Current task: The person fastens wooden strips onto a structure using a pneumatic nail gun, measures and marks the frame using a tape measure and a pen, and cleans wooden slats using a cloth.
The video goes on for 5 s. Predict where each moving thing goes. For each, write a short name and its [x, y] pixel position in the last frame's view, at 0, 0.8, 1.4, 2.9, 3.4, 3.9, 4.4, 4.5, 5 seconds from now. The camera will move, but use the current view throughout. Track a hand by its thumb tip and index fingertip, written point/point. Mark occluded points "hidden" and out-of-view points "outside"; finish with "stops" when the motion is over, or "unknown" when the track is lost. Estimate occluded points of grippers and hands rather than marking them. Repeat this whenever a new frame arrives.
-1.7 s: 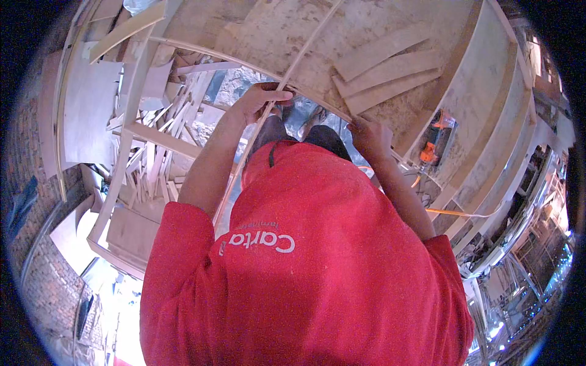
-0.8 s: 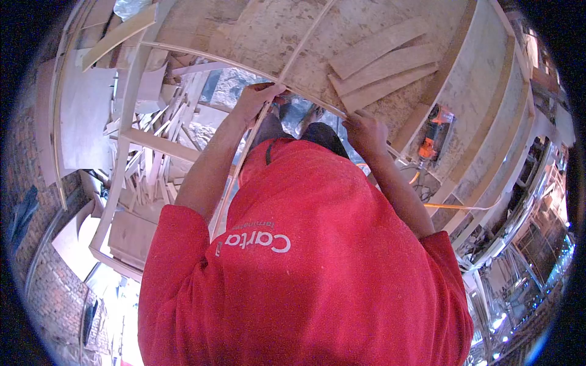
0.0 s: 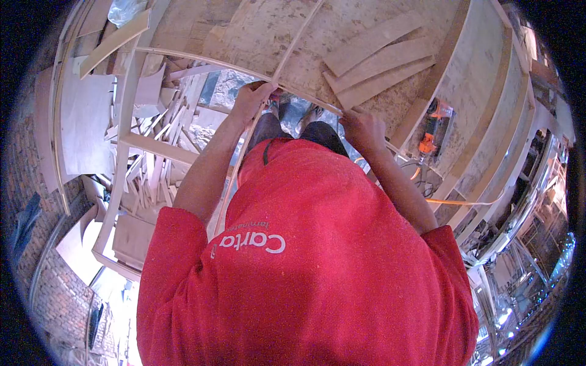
orange pneumatic nail gun: [433, 126] [433, 126] [433, 126] [439, 120] [522, 136] [303, 4] [237, 27] stops
orange air hose: [442, 202] [442, 202] [442, 202] [442, 202] [444, 212] [401, 110] [377, 85] [376, 82] [371, 74]
left hand: [276, 86]/[278, 90] [279, 87]/[280, 90] [281, 91]/[277, 91] [322, 101]/[322, 99] stops
right hand: [344, 121]/[349, 120] [343, 120]/[348, 118] [345, 120]/[348, 119] [429, 127]/[444, 121] [516, 140]/[519, 136] [316, 13]/[333, 7] [259, 39]/[267, 28] stops

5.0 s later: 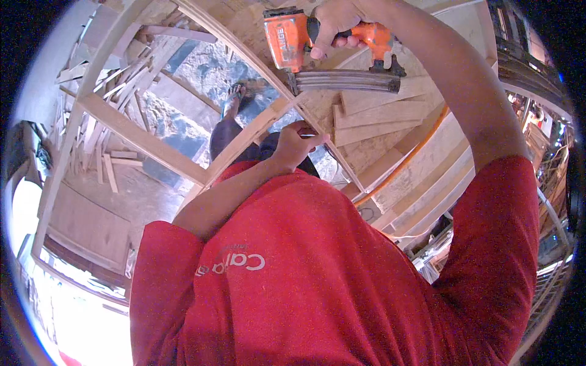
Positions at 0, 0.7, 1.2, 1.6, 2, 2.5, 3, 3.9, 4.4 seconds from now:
orange pneumatic nail gun: [326, 42] [321, 36] [309, 31] [296, 30] [292, 31] [352, 19] [461, 192] [418, 220] [269, 190]
orange air hose: [409, 159] [407, 157] [420, 171] [411, 159] [408, 155] [410, 185] [409, 246] [422, 254] [412, 262]
left hand: [328, 136]/[323, 132] [328, 137]/[321, 132] [327, 138]/[320, 134] [326, 138]/[320, 133] [327, 138]/[319, 133] [321, 155]/[308, 158] [240, 152]/[232, 143] [283, 121]/[271, 106] [230, 115]/[233, 114]
right hand: [319, 58]/[329, 54] [305, 53]/[320, 44] [285, 46]/[302, 44] [284, 51]/[307, 53] [285, 51]/[305, 52] [329, 5]/[347, 21] [455, 143]/[438, 133] [389, 218]/[405, 181] [259, 208]/[277, 156]

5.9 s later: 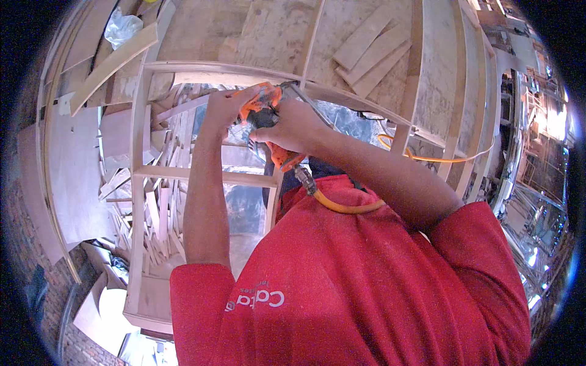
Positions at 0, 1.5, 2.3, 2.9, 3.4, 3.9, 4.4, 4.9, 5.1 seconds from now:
orange pneumatic nail gun: [269, 121] [259, 118] [256, 117] [257, 118] [270, 127] [468, 123] [474, 141] [448, 97] [444, 89]
orange air hose: [353, 210] [342, 205] [330, 200] [333, 192] [372, 208] [460, 156] [457, 157] [438, 170] [437, 168]
left hand: [257, 89]/[250, 101] [249, 86]/[248, 95] [249, 84]/[250, 94] [249, 85]/[249, 93] [248, 91]/[257, 99] [309, 66]/[305, 74] [347, 33]/[336, 35] [127, 73]/[125, 80] [134, 59]/[129, 65]
right hand: [255, 141]/[274, 129] [248, 131]/[256, 125] [248, 125]/[260, 116] [248, 128]/[264, 117] [277, 148]/[278, 123] [485, 152]/[477, 122] [479, 151]/[479, 140] [450, 104]/[453, 96] [447, 92]/[448, 86]

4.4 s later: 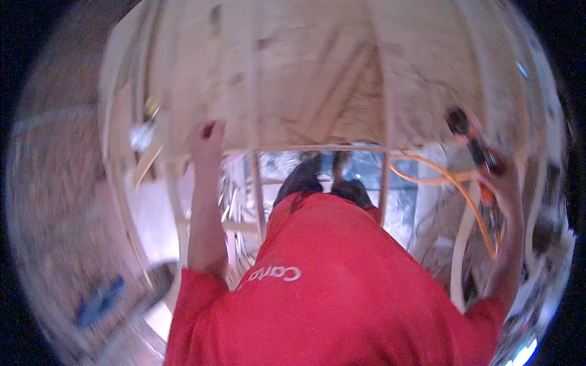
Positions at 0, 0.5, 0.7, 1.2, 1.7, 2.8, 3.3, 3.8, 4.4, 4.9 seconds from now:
orange pneumatic nail gun: [479, 151] [445, 91] [427, 86] [418, 99] [428, 84] [417, 73] stops
orange air hose: [453, 181] [448, 197] [434, 199] [430, 187] [413, 186] [426, 192] stops
short light plywood strip: [146, 163] [145, 155] hidden hidden hidden [303, 61] [317, 61] stops
left hand: [224, 123]/[223, 126] [154, 167]/[156, 170] [159, 153]/[159, 156] [191, 122]/[190, 123] [241, 121]/[239, 119] [302, 69]/[299, 65] [318, 74]/[318, 74] [313, 75]/[311, 77] [160, 100]/[165, 100] [114, 317]/[109, 303]
right hand: [478, 169]/[483, 148] [441, 103]/[447, 89] [422, 92]/[426, 81] [418, 117]/[423, 103] [425, 99]/[427, 88] [428, 186]/[434, 185] [429, 221]/[435, 220] [426, 232]/[430, 232] [442, 134]/[450, 127] unknown

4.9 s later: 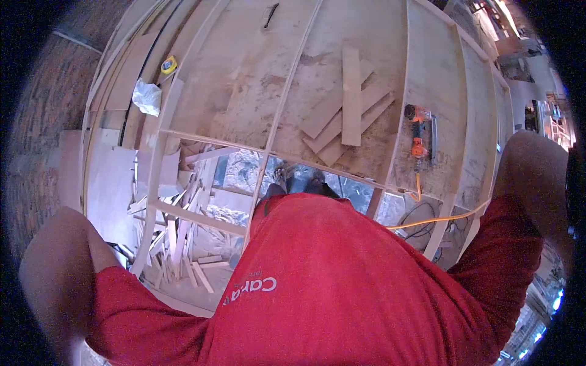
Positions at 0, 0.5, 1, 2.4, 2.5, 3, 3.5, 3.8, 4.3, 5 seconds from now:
yellow tape measure: [168, 66] [168, 66] [168, 66] [223, 3] [284, 21] [427, 223] [433, 261] [432, 235] [378, 140] [397, 153]
black pen: hidden hidden hidden hidden hidden [427, 202] [415, 161] hidden hidden hidden
left hand: [297, 355]/[315, 325] [311, 282]/[348, 242] [132, 54]/[132, 52] [227, 14]/[225, 16] [272, 21]/[267, 25] [430, 210]/[426, 208] [412, 174]/[412, 171] [407, 169]/[411, 164] [392, 147]/[392, 143] [409, 149]/[407, 159]

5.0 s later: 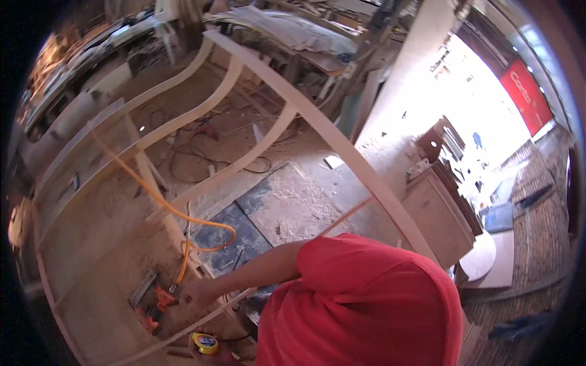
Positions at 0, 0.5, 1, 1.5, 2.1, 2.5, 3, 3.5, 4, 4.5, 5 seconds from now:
orange air hose: [230, 231] [230, 231] [230, 231] [230, 231] [182, 215] [183, 182] [228, 105] [227, 133] [198, 157] stops
yellow tape measure: [205, 343] [186, 287] [248, 245] [219, 247] [184, 289] [185, 299] [190, 298] [199, 299] [205, 273] [204, 254] [252, 206]
black pen: hidden hidden hidden [203, 245] [179, 215] [185, 184] [235, 106] hidden hidden hidden hidden
left hand: [193, 343]/[196, 330] [179, 286]/[186, 275] [132, 284]/[129, 281] [138, 289]/[139, 288] [150, 293]/[153, 290] [143, 315]/[146, 313] [145, 313]/[149, 311] [148, 299]/[152, 297] [161, 268]/[167, 273] [131, 265]/[134, 263] [95, 306]/[97, 302]
right hand: [194, 310]/[189, 304] [199, 298]/[186, 276] [253, 254]/[242, 245] [208, 256]/[213, 250] [182, 229]/[188, 218] [187, 190]/[192, 190] [229, 106]/[236, 114] [224, 137]/[237, 132] [203, 285]/[190, 265] [208, 265]/[200, 258] [254, 208]/[251, 206]

